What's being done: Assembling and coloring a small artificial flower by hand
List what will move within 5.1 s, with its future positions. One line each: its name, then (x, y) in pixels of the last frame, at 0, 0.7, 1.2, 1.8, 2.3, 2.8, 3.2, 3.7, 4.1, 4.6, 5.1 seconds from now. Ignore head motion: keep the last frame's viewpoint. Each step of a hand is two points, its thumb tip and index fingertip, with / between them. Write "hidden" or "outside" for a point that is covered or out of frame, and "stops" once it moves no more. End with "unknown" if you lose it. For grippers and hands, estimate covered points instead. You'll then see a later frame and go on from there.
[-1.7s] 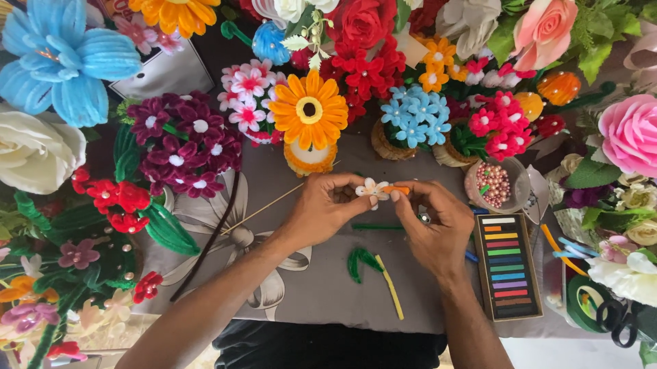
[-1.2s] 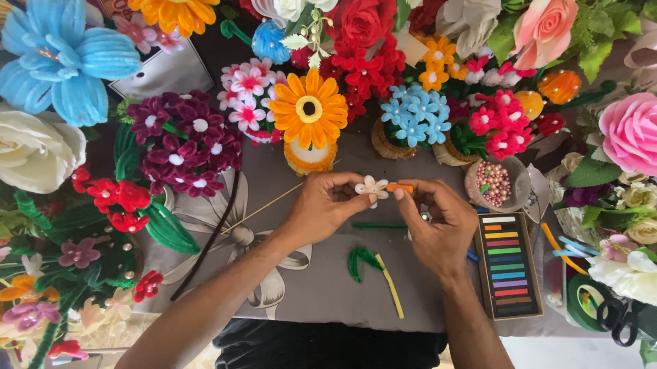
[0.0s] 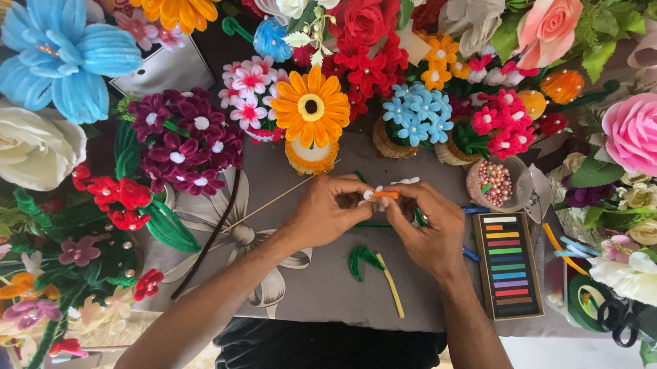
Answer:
small white pipe-cleaner flower: (376, 197) (376, 198) (376, 194) (373, 187) (372, 188) (374, 190) (374, 197) (377, 198) (376, 198) (376, 190) (370, 180)
orange chalk pastel stick: (386, 195) (392, 191) (398, 189) (399, 189) (390, 191) (392, 189) (386, 195) (393, 190) (388, 191) (403, 187) (398, 188)
left hand: (373, 203)/(382, 198) (373, 205)/(383, 199) (377, 203)/(382, 193) (377, 195)/(377, 182) (379, 198)/(385, 185) (380, 199)/(385, 188) (382, 203)/(389, 191) (380, 205)/(389, 195) (381, 206)/(390, 197) (378, 197)/(377, 185) (376, 188)/(376, 175)
right hand: (387, 194)/(384, 188) (390, 194)/(389, 189) (399, 190)/(399, 182) (398, 189)/(401, 182) (388, 190)/(389, 184) (392, 189)/(394, 182) (382, 196)/(384, 188) (391, 191)/(392, 183) (386, 192)/(387, 185) (403, 186)/(404, 181) (397, 188)/(399, 181)

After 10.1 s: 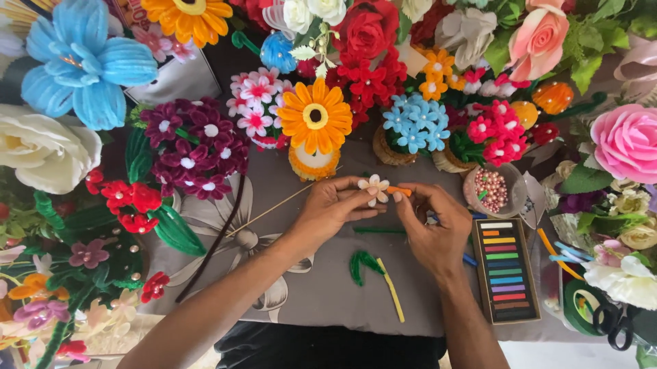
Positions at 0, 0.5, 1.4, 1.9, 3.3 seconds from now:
right hand: (399, 189)/(401, 184) (392, 196)/(391, 186) (392, 193)/(393, 188) (389, 197)/(390, 191) (388, 199)/(388, 194)

